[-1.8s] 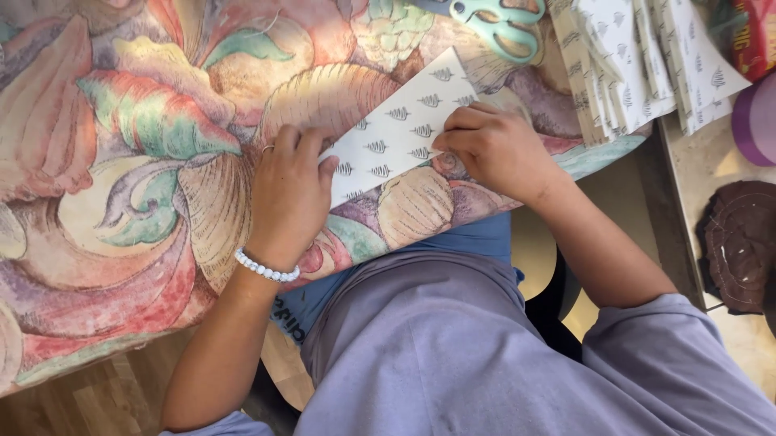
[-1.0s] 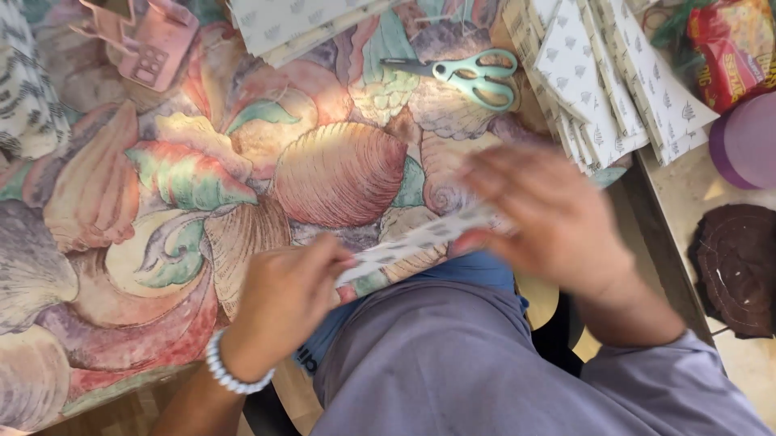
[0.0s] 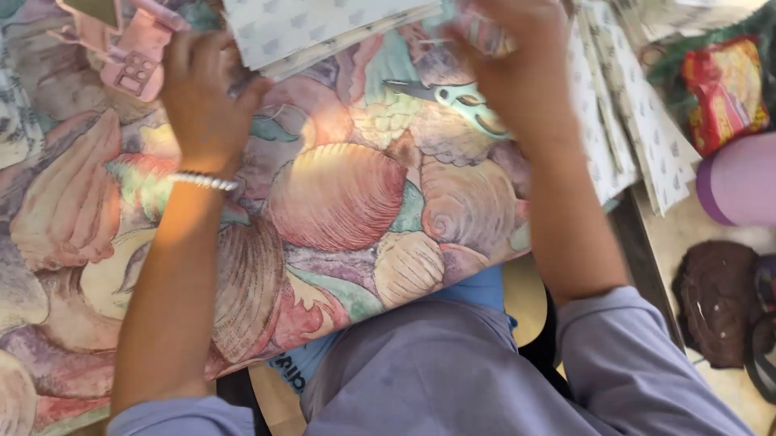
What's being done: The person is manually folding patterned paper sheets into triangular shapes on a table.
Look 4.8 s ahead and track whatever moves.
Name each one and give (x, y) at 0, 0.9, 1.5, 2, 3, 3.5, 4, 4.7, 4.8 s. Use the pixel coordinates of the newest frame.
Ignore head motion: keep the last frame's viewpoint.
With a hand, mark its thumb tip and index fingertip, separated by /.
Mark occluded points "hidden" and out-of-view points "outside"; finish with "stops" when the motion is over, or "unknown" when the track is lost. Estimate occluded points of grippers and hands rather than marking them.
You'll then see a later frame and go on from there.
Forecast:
leaf-patterned paper sheet with logo: (325, 24) outside outside outside outside (294, 34) (202, 177) (292, 222) (301, 218)
left hand: (276, 83)/(229, 46) (279, 66)/(243, 33) (273, 65)/(265, 62) (290, 60)/(269, 33) (289, 26)/(283, 16) (257, 42)/(254, 44) (234, 188)/(216, 175) (258, 224)/(265, 233) (257, 227)/(264, 229)
right hand: (388, 43)/outside (303, 12)/(316, 11) (292, 37)/(290, 33) (299, 20)/(299, 22) (305, 6)/(334, 19) outside (293, 130)/(227, 3) (411, 220)/(396, 155) (418, 199)/(417, 146)

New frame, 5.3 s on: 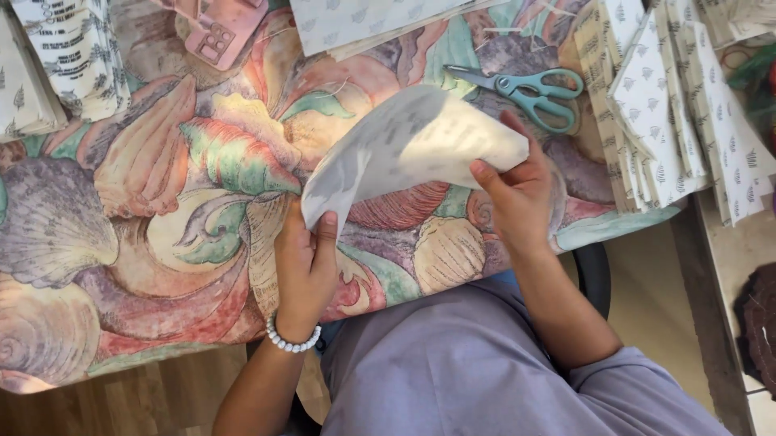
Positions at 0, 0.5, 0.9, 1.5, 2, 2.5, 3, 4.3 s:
leaf-patterned paper sheet with logo: (406, 143) (396, 158) (372, 165) (390, 156) (389, 155) (371, 162) (376, 156) (404, 138)
left hand: (323, 214)/(322, 200) (292, 202)/(301, 194) (294, 199)/(298, 193) (306, 195)/(311, 185) (279, 206)/(291, 197) (268, 200)/(279, 195) (270, 204)/(283, 202) (303, 195)/(311, 193)
right hand: (476, 163)/(516, 114) (472, 164)/(495, 130) (474, 165)/(491, 144) (463, 165)/(481, 145) (467, 155)/(520, 108) (469, 153)/(509, 108) (471, 156)/(500, 113) (476, 149)/(511, 100)

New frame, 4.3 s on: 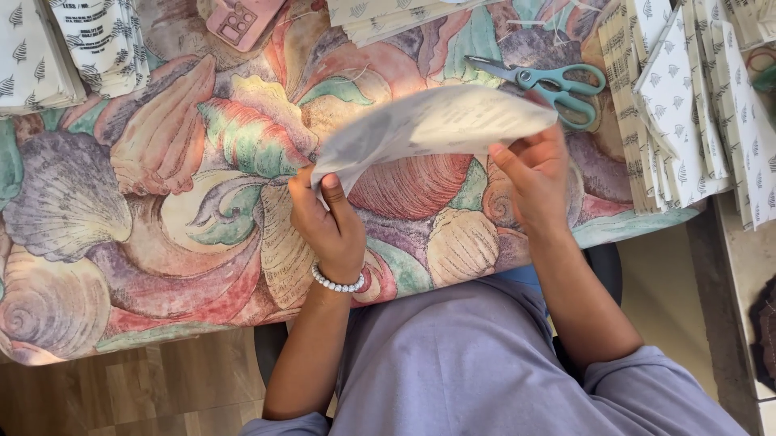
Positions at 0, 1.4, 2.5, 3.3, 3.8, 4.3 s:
leaf-patterned paper sheet with logo: (427, 125) (407, 204) (399, 192) (403, 216) (423, 191) (418, 208)
left hand: (324, 177)/(330, 176) (350, 146)/(351, 148) (333, 165)/(333, 168) (339, 169)/(347, 156) (343, 180)/(349, 150) (348, 180)/(359, 146)
right hand: (498, 140)/(538, 91) (404, 138)/(409, 142) (414, 159)/(374, 149) (407, 156)/(371, 152) (475, 129)/(466, 137) (484, 139)/(443, 134)

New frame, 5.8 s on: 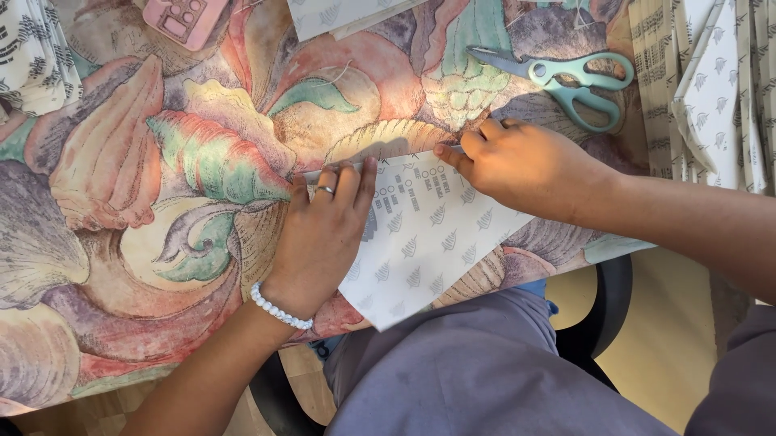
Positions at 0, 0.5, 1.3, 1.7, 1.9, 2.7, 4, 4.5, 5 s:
leaf-patterned paper sheet with logo: (415, 224) (423, 224) (414, 226) (411, 229) (411, 226) (424, 223) (451, 211) (422, 110) (447, 252)
left hand: (350, 201)/(368, 161) (362, 194)/(386, 156) (355, 194)/(370, 158) (352, 201)/(370, 160) (350, 200)/(370, 161) (364, 182)/(375, 159) (439, 176)/(434, 142) (384, 168)/(379, 175) (274, 326)/(273, 162)
right hand: (482, 159)/(451, 150) (484, 153)/(496, 156) (484, 167)/(467, 148) (416, 169)/(405, 160) (427, 164)/(418, 156) (502, 145)/(497, 140) (525, 171)/(556, 131) (490, 154)/(504, 121) (513, 203)/(509, 169)

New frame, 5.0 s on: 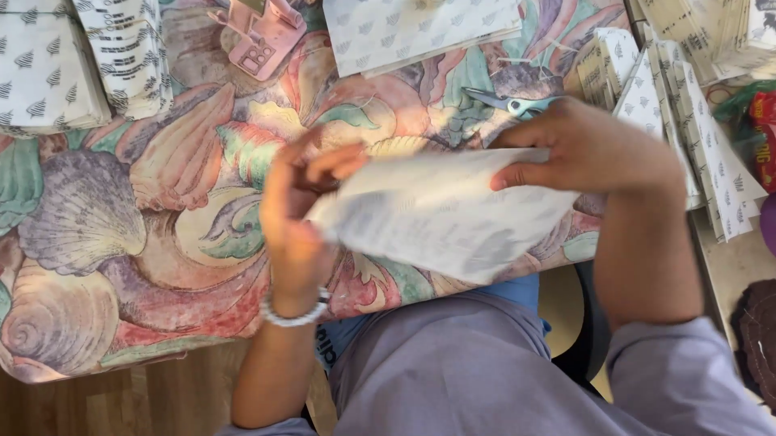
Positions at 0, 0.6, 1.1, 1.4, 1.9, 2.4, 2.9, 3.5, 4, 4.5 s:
leaf-patterned paper sheet with logo: (443, 208) (423, 193) (449, 187) (456, 192) (453, 193) (448, 192) stops
left hand: (323, 222)/(323, 136) (340, 184)/(347, 180) (361, 216)/(366, 212) (374, 245)/(378, 237) (372, 247)/(377, 240) (371, 250)/(380, 238) (367, 249)/(381, 240) (367, 246)/(373, 239) (366, 246)/(381, 231) (369, 255)/(387, 238)
right hand: (491, 181)/(488, 163) (424, 146)/(409, 122) (393, 269)/(386, 252) (397, 271)/(389, 255) (408, 232)/(406, 236) (428, 226)/(428, 229) (454, 225)/(452, 225) (494, 217)/(493, 217) (435, 231)/(435, 231) (436, 224)/(440, 229)

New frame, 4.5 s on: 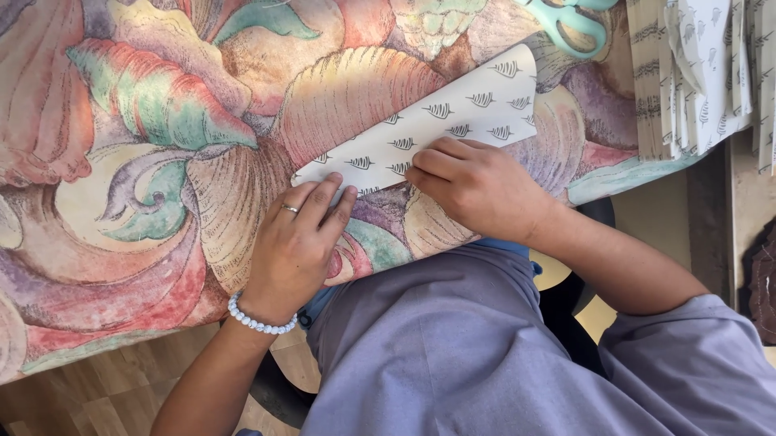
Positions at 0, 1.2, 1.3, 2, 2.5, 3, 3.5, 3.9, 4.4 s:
left hand: (332, 216)/(354, 192) (334, 209)/(338, 198) (333, 210)/(337, 200) (327, 227)/(385, 182) (349, 194)/(367, 196) (343, 204)/(399, 166) (349, 197)/(392, 164) (357, 196)/(393, 164) (360, 153)/(344, 132)
right hand: (414, 175)/(420, 179) (371, 173)/(354, 157) (366, 166)/(354, 148) (509, 69)/(510, 74) (511, 146)/(485, 146) (485, 153)/(478, 151) (495, 145)/(471, 157) (414, 131)/(409, 98) (465, 86)/(477, 51)

